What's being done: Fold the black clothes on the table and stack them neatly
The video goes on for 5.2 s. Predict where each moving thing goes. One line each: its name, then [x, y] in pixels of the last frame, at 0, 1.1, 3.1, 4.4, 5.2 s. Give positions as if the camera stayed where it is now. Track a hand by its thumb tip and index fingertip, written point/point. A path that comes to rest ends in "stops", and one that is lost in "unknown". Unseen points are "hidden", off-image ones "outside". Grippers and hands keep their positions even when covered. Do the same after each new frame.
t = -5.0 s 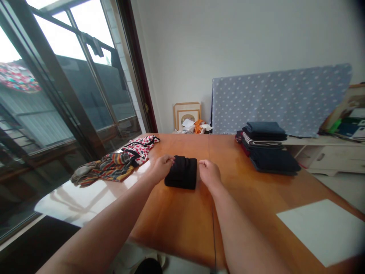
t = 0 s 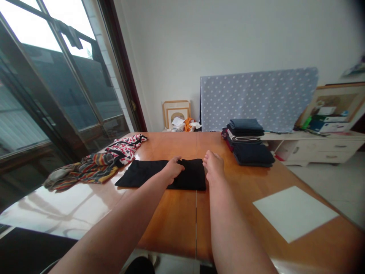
black garment: [162, 174] [161, 174] [159, 170] [155, 174] [147, 173]
left hand: [187, 168]/[182, 158] [181, 171]/[183, 169] [167, 161]/[169, 162] [156, 170]/[157, 163] [157, 187]/[160, 180]
right hand: [207, 152]/[206, 154] [203, 160]/[205, 163] [200, 153]/[198, 159] [196, 157]/[195, 162] [170, 187]/[170, 180]

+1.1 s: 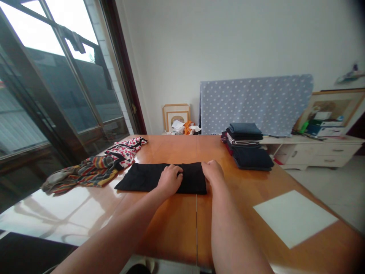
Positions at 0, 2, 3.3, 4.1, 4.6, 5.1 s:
black garment: [161, 177] [159, 174] [155, 178] [148, 177] stops
left hand: [182, 175]/[184, 173] [168, 164]/[169, 165] [156, 173]/[157, 167] [158, 191]/[160, 184] [146, 194]/[151, 190] [150, 192]/[150, 190]
right hand: [204, 164]/[206, 166] [201, 156]/[198, 162] [196, 160]/[196, 165] [171, 190]/[171, 184] [175, 190]/[170, 187] [167, 191]/[168, 191]

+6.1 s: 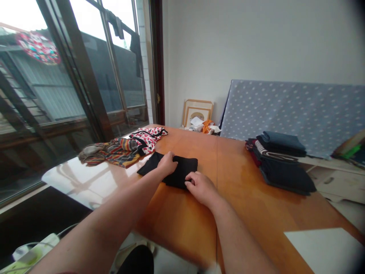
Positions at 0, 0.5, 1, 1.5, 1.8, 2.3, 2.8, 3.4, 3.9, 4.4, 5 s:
black garment: [172, 170] [170, 168] [169, 168] [168, 168] [168, 168] [169, 168] [173, 170] [169, 167] [169, 169] [169, 169] [184, 171]
left hand: [177, 163]/[176, 158] [166, 187]/[173, 180] [162, 183]/[168, 181] [171, 180]/[172, 176] [167, 181]/[171, 178] [165, 183]/[171, 180] [176, 162]/[172, 164] [185, 167]/[184, 160] [154, 159]/[145, 157] [156, 163]/[151, 161] [186, 161]/[183, 157]
right hand: [188, 183]/[187, 182] [186, 189]/[189, 184] [185, 185]/[188, 186] [184, 184]/[186, 177] [192, 182]/[188, 178] [189, 181]/[187, 182] [188, 185]/[187, 184] [188, 184]/[187, 183] [188, 183]/[187, 184] [187, 182]/[187, 183] [203, 163]/[200, 168]

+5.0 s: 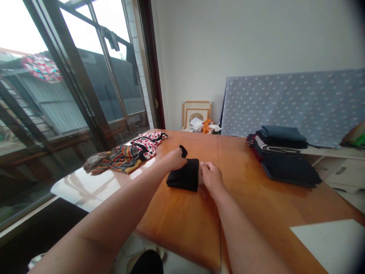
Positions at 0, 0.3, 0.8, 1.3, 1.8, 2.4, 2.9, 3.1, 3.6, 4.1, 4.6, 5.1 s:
black garment: [184, 173] [186, 175] [185, 172] [186, 172] [187, 172] [186, 170] [181, 173] [179, 172] [184, 169] [182, 170] [180, 173] [176, 172]
left hand: [186, 163]/[183, 159] [194, 160]/[190, 165] [181, 181]/[180, 172] [181, 186]/[182, 175] [186, 170]/[187, 174] [197, 184]/[196, 169] [167, 159]/[170, 160] [172, 168]/[175, 167] [176, 183]/[181, 174] [173, 184]/[178, 175] [171, 176]/[174, 174] [166, 172]/[167, 172]
right hand: [202, 163]/[200, 169] [206, 162]/[204, 167] [190, 170]/[193, 167] [194, 180]/[193, 171] [205, 170]/[205, 169] [198, 170]/[196, 164] [189, 175]/[188, 176] [190, 187]/[188, 180] [192, 179]/[188, 177] [196, 185]/[191, 183] [192, 181]/[191, 182] [175, 187]/[174, 178]

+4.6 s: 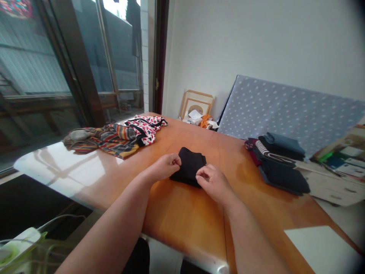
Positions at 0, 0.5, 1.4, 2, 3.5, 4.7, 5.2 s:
black garment: [189, 167] [186, 166] [180, 165] [180, 165] [184, 168] [192, 166] [191, 166]
left hand: [177, 168]/[180, 166] [170, 163]/[172, 164] [172, 168]/[172, 171] [167, 178]/[166, 179] [164, 172]/[167, 173] [197, 168]/[197, 166] [203, 177]/[202, 164]
right hand: [200, 177]/[199, 178] [182, 182]/[181, 171] [176, 177]/[179, 173] [176, 176]/[181, 173] [196, 182]/[193, 171] [213, 187]/[207, 184] [213, 182]/[209, 182]

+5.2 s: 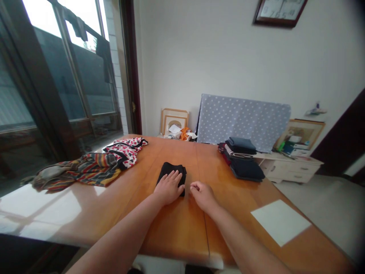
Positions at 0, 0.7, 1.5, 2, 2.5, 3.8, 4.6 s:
black garment: [172, 178] [173, 177] [178, 171] [189, 191] [197, 216] [239, 192] [257, 158]
left hand: [183, 186]/[182, 175] [180, 198]/[181, 180] [172, 162]/[173, 158] [175, 182]/[181, 182] [176, 193]/[194, 203] [237, 184]/[230, 178] [254, 153]/[250, 147]
right hand: [192, 188]/[190, 189] [181, 183]/[182, 186] [204, 177]/[202, 181] [216, 184]/[206, 182] [214, 200]/[211, 192] [248, 191]/[244, 185] [267, 163]/[263, 157]

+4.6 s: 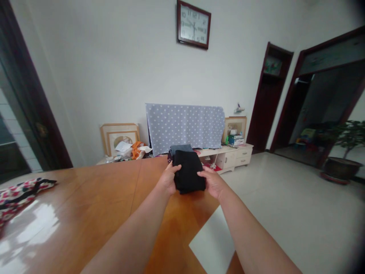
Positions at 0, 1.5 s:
left hand: [183, 167]/[181, 160] [184, 170]/[183, 171]

